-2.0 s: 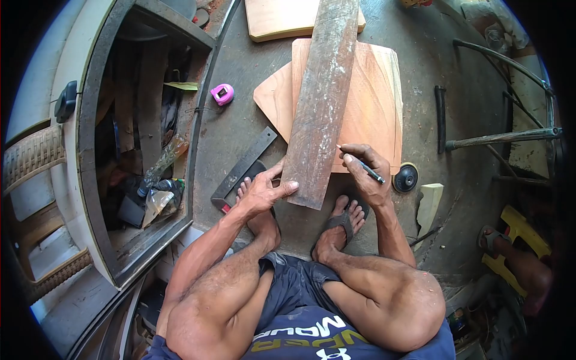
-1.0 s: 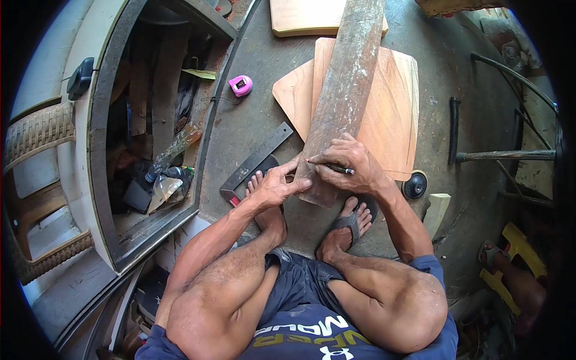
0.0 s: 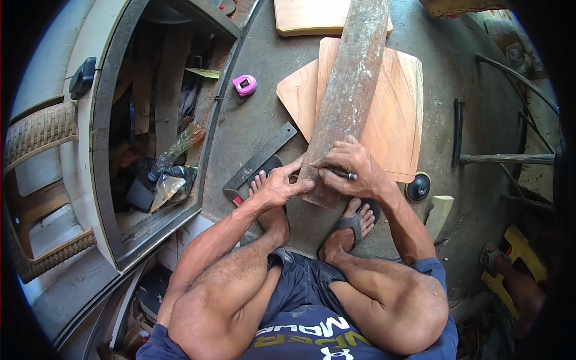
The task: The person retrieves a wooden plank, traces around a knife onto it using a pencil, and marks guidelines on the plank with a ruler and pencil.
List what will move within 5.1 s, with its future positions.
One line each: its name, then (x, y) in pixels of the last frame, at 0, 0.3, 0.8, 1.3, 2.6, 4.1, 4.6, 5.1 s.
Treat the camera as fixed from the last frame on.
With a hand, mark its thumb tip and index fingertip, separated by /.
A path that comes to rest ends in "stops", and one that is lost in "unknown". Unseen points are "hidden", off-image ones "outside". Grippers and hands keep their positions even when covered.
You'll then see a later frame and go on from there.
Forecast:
dark mechanical pencil: (335, 171) (327, 191) (323, 191) (322, 191) (324, 194) (330, 198) (332, 198) (406, 175)
left hand: (316, 185)/(312, 155) (313, 185)/(310, 158) (312, 186)/(310, 158) (310, 188)/(311, 158) (304, 194)/(306, 168) (303, 193)/(305, 169) (304, 194)/(305, 170) (317, 205)/(310, 156)
right hand: (324, 176)/(321, 166) (314, 188)/(313, 177) (313, 189)/(313, 174) (313, 188)/(314, 174) (315, 196)/(310, 185) (322, 207)/(319, 200) (327, 207)/(322, 201) (392, 168)/(385, 155)

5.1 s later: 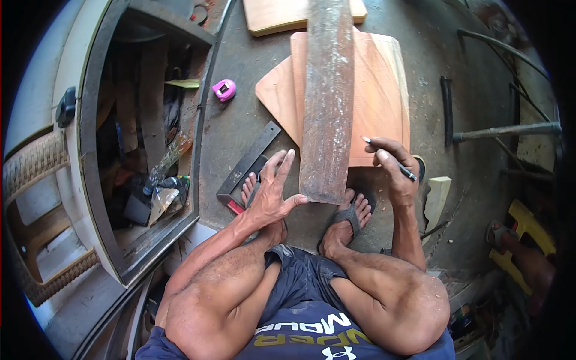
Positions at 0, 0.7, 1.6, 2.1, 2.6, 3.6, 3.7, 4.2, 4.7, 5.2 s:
long weathered brown wooden plank: (329, 76) (335, 60) (335, 59) (334, 59) hidden hidden (334, 59) stops
dark mechanical pencil: (393, 160) (413, 197) (404, 202) (403, 197) (403, 194) (404, 199) (405, 200) (404, 205) (404, 206) (402, 211)
left hand: (307, 201)/(294, 152) (349, 192)/(358, 151) stops
right hand: (377, 155)/(369, 142) (409, 185)/(408, 176) (398, 190)/(403, 180) (397, 187)/(402, 176) (397, 184)/(401, 174) (399, 187)/(402, 178) (398, 188)/(401, 180) (397, 190)/(400, 184) (396, 194)/(399, 188) (394, 197)/(397, 192)

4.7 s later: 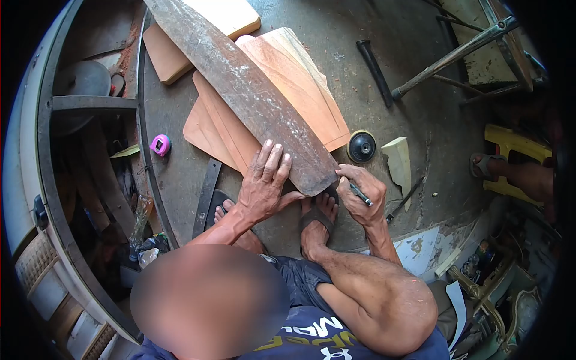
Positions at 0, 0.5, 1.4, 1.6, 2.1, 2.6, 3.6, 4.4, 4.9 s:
long weathered brown wooden plank: (236, 78) (237, 78) (238, 79) (236, 76) (250, 69) (246, 66) stops
dark mechanical pencil: (356, 189) (355, 194) (354, 194) (368, 185) (347, 175) (331, 178) (317, 145) (320, 145) (324, 146)
right hand: (343, 180)/(343, 173) (342, 184)/(343, 178) (339, 190)/(339, 185) (352, 175)/(350, 168) (335, 164)/(334, 154) (321, 170)/(319, 160) (303, 141)/(305, 127) (308, 140)/(309, 128) (312, 140)/(312, 128)

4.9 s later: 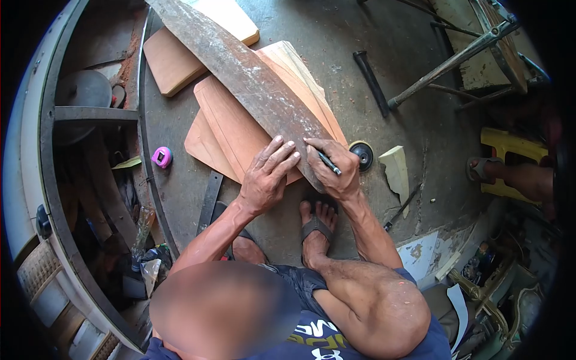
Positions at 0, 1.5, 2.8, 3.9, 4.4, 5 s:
long weathered brown wooden plank: (248, 77) (254, 85) (252, 86) (269, 78) stops
dark mechanical pencil: (324, 158) (346, 181) (366, 165) (352, 181) (347, 182) (346, 182)
left hand: (282, 172)/(298, 155) (282, 173)/(297, 155) (283, 173)/(298, 155) (293, 171)/(313, 145) stops
right hand: (312, 153)/(312, 141) (333, 171)/(335, 164) (357, 156)/(363, 146) (344, 167)/(347, 162) (338, 170)/(340, 167) (335, 171)/(337, 167)

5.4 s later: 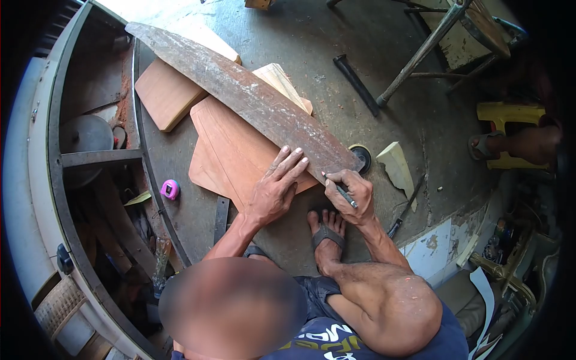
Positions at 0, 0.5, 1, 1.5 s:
long weathered brown wooden plank: (252, 103) (254, 103) (255, 104) (244, 112)
dark mechanical pencil: (341, 191) (339, 193) (381, 173) (369, 181)
right hand: (330, 182)/(331, 178) (327, 186)/(328, 181) (370, 157)/(368, 148) (357, 168)/(351, 161)

